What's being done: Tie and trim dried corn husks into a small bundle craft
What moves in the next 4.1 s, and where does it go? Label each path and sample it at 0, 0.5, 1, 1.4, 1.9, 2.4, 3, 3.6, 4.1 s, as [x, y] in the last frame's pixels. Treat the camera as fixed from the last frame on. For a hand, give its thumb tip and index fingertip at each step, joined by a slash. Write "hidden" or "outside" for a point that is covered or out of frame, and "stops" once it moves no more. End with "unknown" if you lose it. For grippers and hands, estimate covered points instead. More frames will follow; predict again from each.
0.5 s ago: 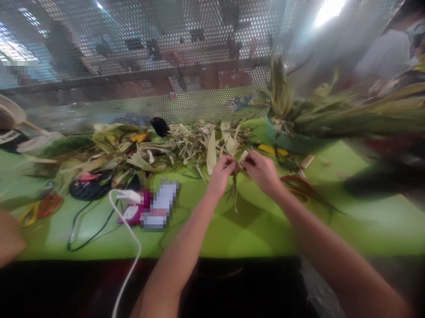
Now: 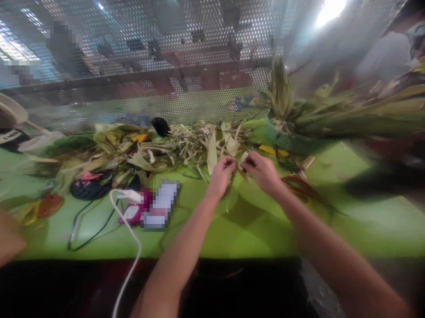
right hand: [233, 164]/[241, 168] [234, 164]/[240, 168] [234, 161]/[236, 156] [223, 168]/[224, 165] [226, 172]/[227, 176] [231, 163]/[234, 163] [231, 164]/[234, 163] [233, 162]/[240, 164] [232, 160]/[239, 165]

